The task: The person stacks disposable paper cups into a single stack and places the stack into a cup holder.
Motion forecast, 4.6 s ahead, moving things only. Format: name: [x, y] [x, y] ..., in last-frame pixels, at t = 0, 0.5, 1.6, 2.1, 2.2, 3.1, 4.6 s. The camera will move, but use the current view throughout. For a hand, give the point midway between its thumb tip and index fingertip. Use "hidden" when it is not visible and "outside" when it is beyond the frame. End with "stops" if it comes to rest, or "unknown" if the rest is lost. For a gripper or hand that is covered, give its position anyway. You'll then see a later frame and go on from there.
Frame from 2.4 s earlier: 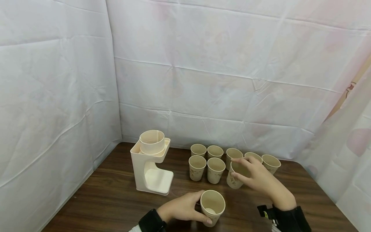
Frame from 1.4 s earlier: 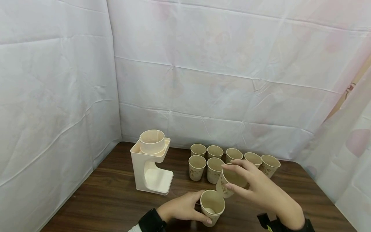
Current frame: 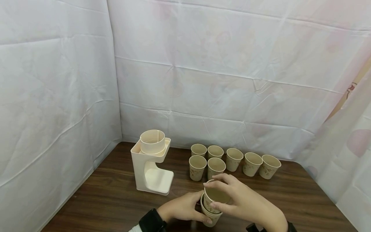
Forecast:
beige printed paper cup: [216, 197] [214, 202] [213, 206] stops
right hand: [208, 198] [206, 202] [204, 207] [204, 206] [205, 204] [211, 191] [211, 166]

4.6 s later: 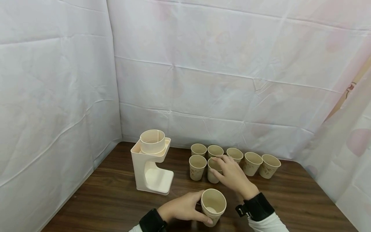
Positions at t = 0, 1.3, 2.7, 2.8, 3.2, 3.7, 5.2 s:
beige printed paper cup: [214, 171] [214, 171] [219, 172] [220, 172] [224, 173] [226, 175] [216, 196]
right hand: [211, 166] [208, 166] [213, 168] [213, 168] [219, 168] [220, 171] [208, 200]

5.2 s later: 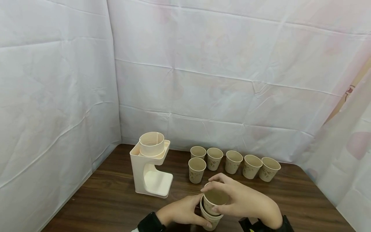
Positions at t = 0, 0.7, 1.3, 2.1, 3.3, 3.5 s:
beige printed paper cup: [216, 198] [213, 204] stops
right hand: [207, 203] [207, 211] [206, 214] [207, 200] [208, 172] [206, 170]

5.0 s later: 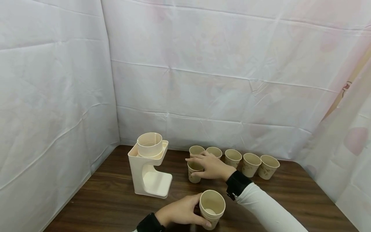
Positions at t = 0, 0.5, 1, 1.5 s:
beige printed paper cup: [195, 170] [197, 173] [199, 175] [204, 174]
right hand: [188, 169] [190, 172] [192, 175] [197, 174]

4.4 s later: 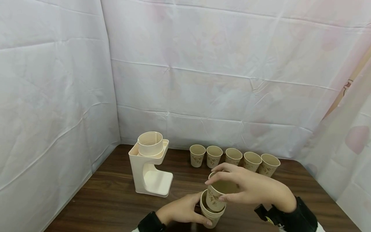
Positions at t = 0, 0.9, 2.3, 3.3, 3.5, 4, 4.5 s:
beige printed paper cup: [220, 191] [215, 201] stops
right hand: [213, 194] [206, 207] [208, 210] [232, 182] [239, 176] [257, 165] [265, 161]

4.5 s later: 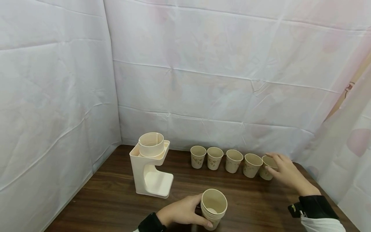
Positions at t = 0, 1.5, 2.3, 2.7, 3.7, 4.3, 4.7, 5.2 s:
beige printed paper cup: [268, 168] [267, 168] [269, 169] [271, 170] [270, 168] [265, 166] [259, 169] [246, 179]
right hand: [266, 163] [266, 163] [266, 163] [267, 164] [266, 163] [258, 163] [252, 165] [239, 175]

